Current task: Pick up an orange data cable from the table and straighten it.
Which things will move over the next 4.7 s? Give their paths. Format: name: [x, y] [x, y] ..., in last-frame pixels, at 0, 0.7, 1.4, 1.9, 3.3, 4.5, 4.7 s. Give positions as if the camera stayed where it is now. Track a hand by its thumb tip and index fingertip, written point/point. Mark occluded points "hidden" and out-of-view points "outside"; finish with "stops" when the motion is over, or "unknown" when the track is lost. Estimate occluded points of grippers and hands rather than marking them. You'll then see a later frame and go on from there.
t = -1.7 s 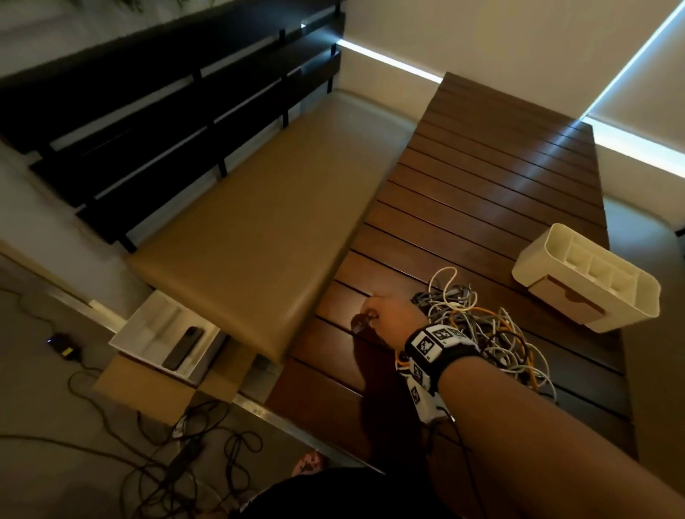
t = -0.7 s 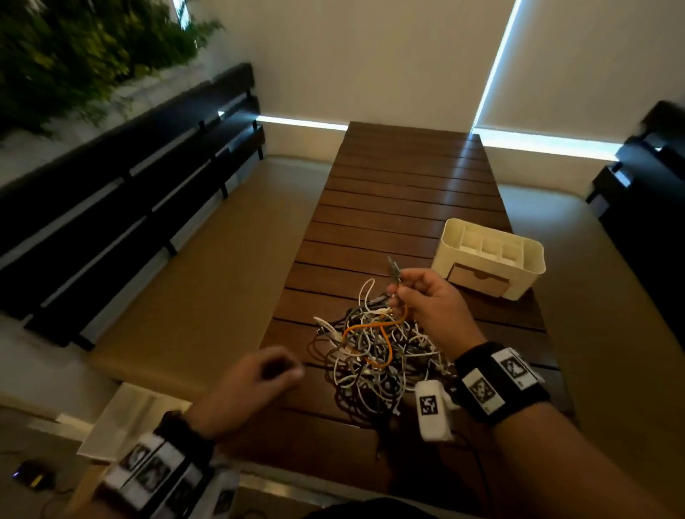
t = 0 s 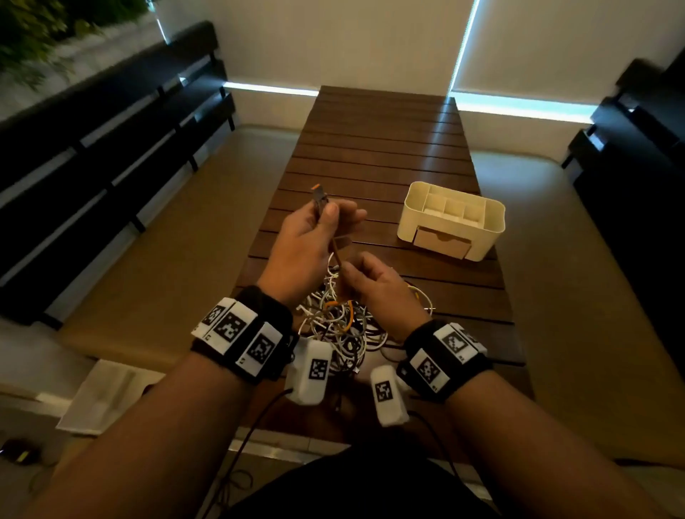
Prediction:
orange data cable: [338, 260] [359, 258] [328, 291] [344, 268] [352, 250] [349, 239] [349, 235]
left hand: [330, 205]/[352, 210] [356, 235]/[353, 260] [324, 252]/[333, 254] [313, 216]/[325, 237] [285, 238]/[295, 240] [337, 235]/[341, 247] [329, 212]/[336, 233]
right hand: [341, 268]/[340, 277] [366, 245]/[363, 264] [356, 269]/[359, 279] [364, 262]/[357, 290] [391, 239]/[387, 244] [352, 237]/[345, 237] [357, 248]/[356, 262]

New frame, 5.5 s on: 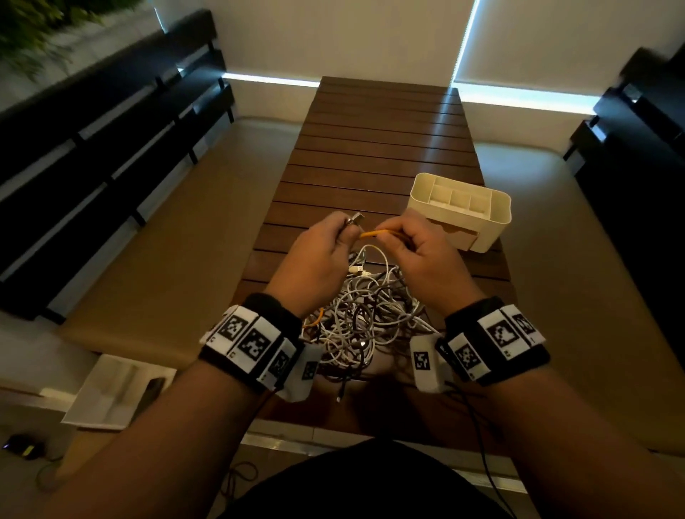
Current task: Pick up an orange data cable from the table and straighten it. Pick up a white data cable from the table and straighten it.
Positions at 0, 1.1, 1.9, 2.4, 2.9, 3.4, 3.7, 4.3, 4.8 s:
orange data cable: [371, 233] [320, 339] [298, 367] [272, 366] [274, 368] [280, 361] [291, 342] [278, 342] [266, 332]
left hand: [355, 225]/[354, 240] [322, 273]/[332, 291] [280, 260]/[297, 273] [283, 254]/[301, 267] [262, 260]/[279, 271] [286, 262]/[301, 273] [292, 258]/[309, 264] [282, 258]/[298, 266] [266, 253]/[283, 257]
right hand: [380, 232]/[375, 233] [346, 303]/[351, 310] [352, 402]/[355, 409] [304, 345]/[294, 324] [321, 390]/[322, 387] [313, 349]/[308, 344] [293, 358]/[283, 362] [340, 304]/[342, 311] [351, 275]/[352, 270]

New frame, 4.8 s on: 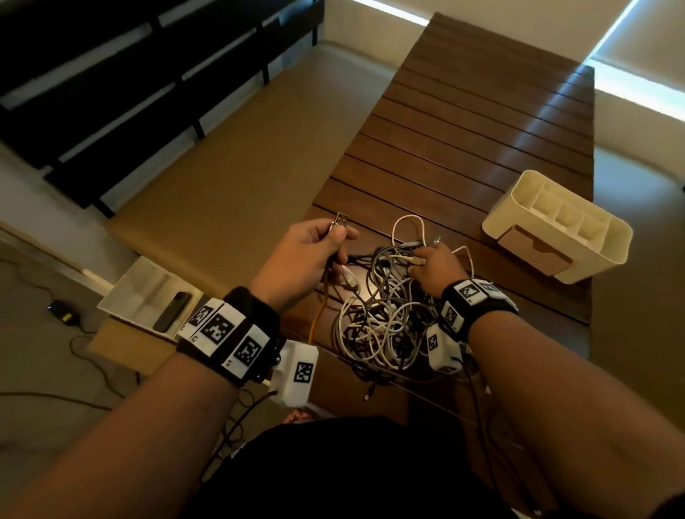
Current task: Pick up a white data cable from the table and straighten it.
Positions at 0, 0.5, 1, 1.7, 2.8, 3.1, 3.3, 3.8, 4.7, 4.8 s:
orange data cable: [318, 317] [337, 316] [348, 341] [355, 345] [356, 341] [355, 323] [326, 334] [332, 325] [315, 425] [311, 424]
off-white data cable: [407, 258] [430, 215] [408, 259] [434, 247] [437, 255] [428, 228] [432, 246] [451, 249] [429, 257] [429, 256]
left hand: [340, 227]/[358, 237] [366, 234]/[384, 232] [401, 249]/[414, 236] [410, 253]/[416, 245] [432, 246]/[429, 272] [400, 213]/[404, 242] [382, 256]/[389, 280] [433, 264]/[414, 281] [443, 275]/[425, 252] [445, 289]/[425, 264]
right hand: [413, 266]/[414, 260] [452, 198]/[452, 196] [413, 253]/[411, 244] [424, 257]/[442, 253] [446, 247]/[434, 260] [433, 268]/[418, 285] [499, 222]/[493, 236] [432, 247]/[439, 256] [437, 250]/[440, 268] [431, 248]/[434, 264]

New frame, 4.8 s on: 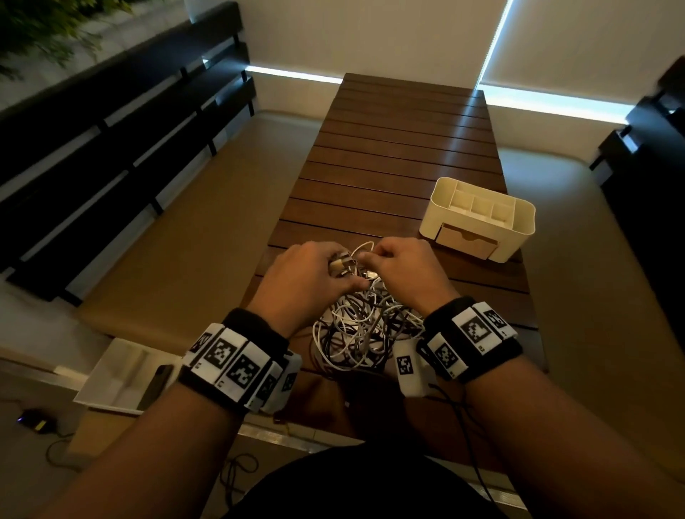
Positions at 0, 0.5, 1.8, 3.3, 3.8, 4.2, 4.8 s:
orange data cable: [283, 422] [282, 421] [266, 402] [270, 415] [281, 323] [268, 419] [264, 420]
off-white data cable: [356, 257] [336, 246] [355, 235] [339, 248] [353, 234] [359, 241] [363, 253]
left hand: [370, 278]/[354, 264] [298, 218]/[293, 245] [326, 211]/[330, 217] [322, 246]/[331, 242] [330, 210]/[336, 228] [331, 240]/[341, 227] [351, 240]/[362, 222]
right hand: [359, 251]/[366, 264] [376, 266]/[377, 278] [373, 271]/[369, 287] [372, 248]/[363, 260] [369, 263]/[365, 285] [388, 237]/[381, 254] [377, 258]/[381, 282]

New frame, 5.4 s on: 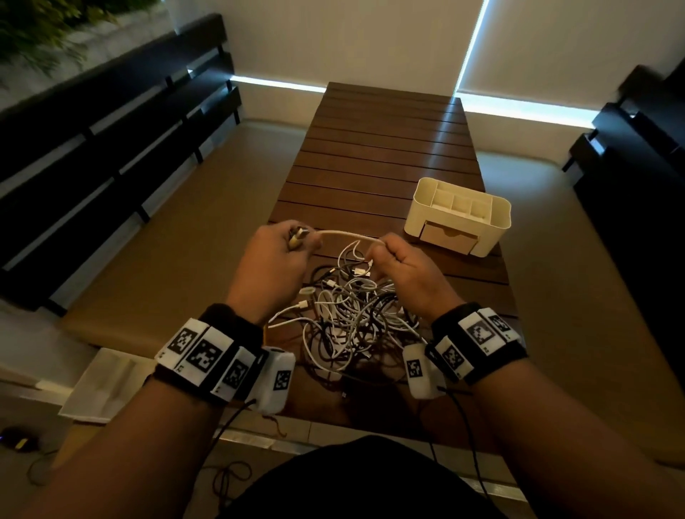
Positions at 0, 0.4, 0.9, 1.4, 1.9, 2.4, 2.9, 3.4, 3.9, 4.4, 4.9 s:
orange data cable: [270, 417] [268, 411] [263, 326] [263, 413] [267, 423] [268, 357] [283, 381] [285, 371] [278, 379] [280, 346] [274, 360]
off-white data cable: [345, 233] [348, 219] [341, 226] [340, 214] [349, 276] [344, 301] [371, 337] [322, 348] [310, 339] [318, 372] [299, 392]
left hand: [316, 232]/[320, 247] [343, 225]/[333, 192] [311, 201]/[312, 223] [301, 220]/[283, 182] [325, 264]/[326, 236] [339, 293]/[351, 295] [361, 327]/[375, 323] [347, 307]/[361, 302] [277, 289]/[301, 255] [293, 268]/[313, 255] [286, 274]/[304, 264]
right hand: [375, 244]/[365, 259] [366, 219]/[348, 226] [364, 270]/[363, 287] [361, 247]/[361, 269] [342, 293]/[332, 317] [360, 261]/[338, 302] [349, 309]/[343, 319] [345, 344]/[344, 347] [346, 307]/[341, 305] [345, 327]/[346, 329] [342, 390]/[338, 396]

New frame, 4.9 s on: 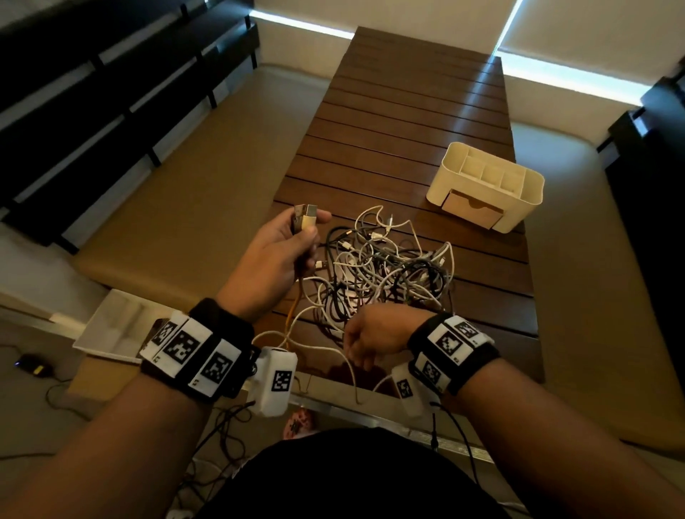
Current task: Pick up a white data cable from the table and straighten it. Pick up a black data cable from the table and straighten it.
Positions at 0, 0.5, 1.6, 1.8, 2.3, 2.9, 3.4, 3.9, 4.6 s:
orange data cable: [293, 314] [293, 323] [289, 340] [289, 339] [283, 330] [253, 327] [241, 329] [254, 325] [294, 317]
off-white data cable: [316, 347] [316, 350] [276, 353] [273, 348] [266, 335] [241, 338] [225, 340] [240, 327] [298, 302]
white USB cable: hidden hidden hidden hidden hidden [285, 290] [287, 295] [298, 290] [325, 285]
left hand: [311, 228]/[330, 219] [308, 228]/[327, 220] [298, 269]/[309, 275] [298, 275]/[317, 260] [290, 273]/[304, 273] [238, 254]/[265, 267] [246, 264]/[258, 273] [271, 262]/[278, 262] [306, 241]/[319, 242]
right hand: [353, 350]/[348, 354] [330, 357]/[329, 362] [298, 259]/[296, 247] [289, 261]/[291, 255] [282, 259]/[283, 250] [297, 278]/[301, 291] [297, 267]/[304, 285] [294, 262]/[294, 263] [325, 245]/[327, 254]

